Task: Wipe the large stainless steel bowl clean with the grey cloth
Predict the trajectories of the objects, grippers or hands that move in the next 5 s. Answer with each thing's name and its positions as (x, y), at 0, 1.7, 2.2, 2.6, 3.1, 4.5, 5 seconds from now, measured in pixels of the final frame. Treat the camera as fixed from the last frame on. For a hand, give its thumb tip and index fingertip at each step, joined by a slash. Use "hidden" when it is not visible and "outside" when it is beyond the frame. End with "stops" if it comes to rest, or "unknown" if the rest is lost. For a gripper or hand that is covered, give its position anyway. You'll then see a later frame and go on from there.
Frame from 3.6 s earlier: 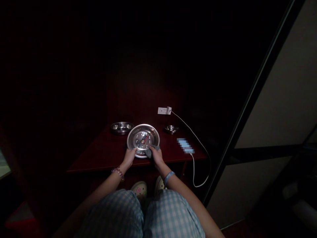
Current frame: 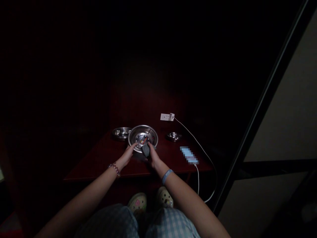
large stainless steel bowl: (143, 139) (138, 142) (139, 143) (142, 142) (142, 143) (143, 146) (143, 145)
grey cloth: (145, 151) (145, 152) (148, 151) (150, 153) (150, 153) (152, 153) (152, 154)
left hand: (138, 143)/(138, 141) (130, 147)/(132, 144) (131, 146)/(133, 144) (141, 151)/(140, 147) (137, 153)/(137, 150) (135, 150)/(135, 147) (135, 149)/(135, 147)
right hand: (149, 142)/(143, 146) (147, 148)/(145, 151) (144, 149)/(147, 147) (147, 150)/(146, 150) (148, 150)/(146, 151) (151, 151)/(149, 151) (151, 151)/(149, 151)

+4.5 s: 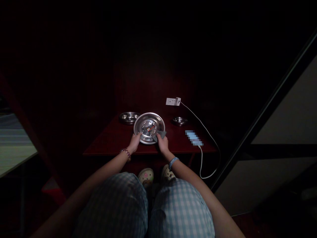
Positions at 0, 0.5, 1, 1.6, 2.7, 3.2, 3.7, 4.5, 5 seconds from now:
large stainless steel bowl: (150, 128) (149, 128) (150, 128) (150, 128) (150, 128) (151, 130) (152, 132) stops
grey cloth: (158, 136) (159, 136) (160, 135) (159, 135) (159, 135) (168, 133) (165, 130) (159, 130) (158, 130)
right hand: (157, 133)/(156, 133) (157, 133)/(156, 133) (157, 133)/(156, 134) (157, 133)/(156, 134) (158, 133)/(157, 133) (168, 131)/(172, 130) (163, 131)/(169, 129) (160, 132)/(162, 127) (162, 133)/(160, 127)

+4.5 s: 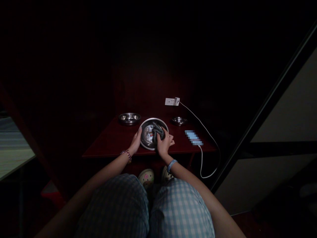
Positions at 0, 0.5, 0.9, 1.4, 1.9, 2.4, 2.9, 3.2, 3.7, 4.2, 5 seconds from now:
grey cloth: (158, 131) (158, 131) (157, 132) (147, 135) (146, 134) (152, 130) (159, 130) (156, 136) (146, 147) (157, 132) (155, 136)
right hand: (160, 133)/(161, 128) (161, 133)/(159, 127) (160, 134)/(159, 128) (149, 137)/(148, 131) (144, 142)/(143, 133) (149, 138)/(149, 129) (151, 138)/(155, 135) (145, 142)/(151, 143) (147, 152)/(145, 143) (163, 130)/(160, 127) (162, 133)/(161, 129)

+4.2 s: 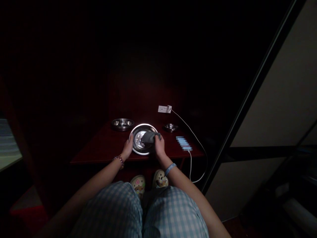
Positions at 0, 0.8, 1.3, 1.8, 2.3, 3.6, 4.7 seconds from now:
grey cloth: (150, 138) (147, 141) (146, 143) (147, 143) (147, 142) (144, 143) (148, 146)
right hand: (155, 136)/(153, 133) (155, 138)/(153, 134) (151, 140)/(147, 134) (150, 134)/(147, 138) (149, 137)/(147, 144) (148, 142)/(148, 138) (145, 146)/(145, 147)

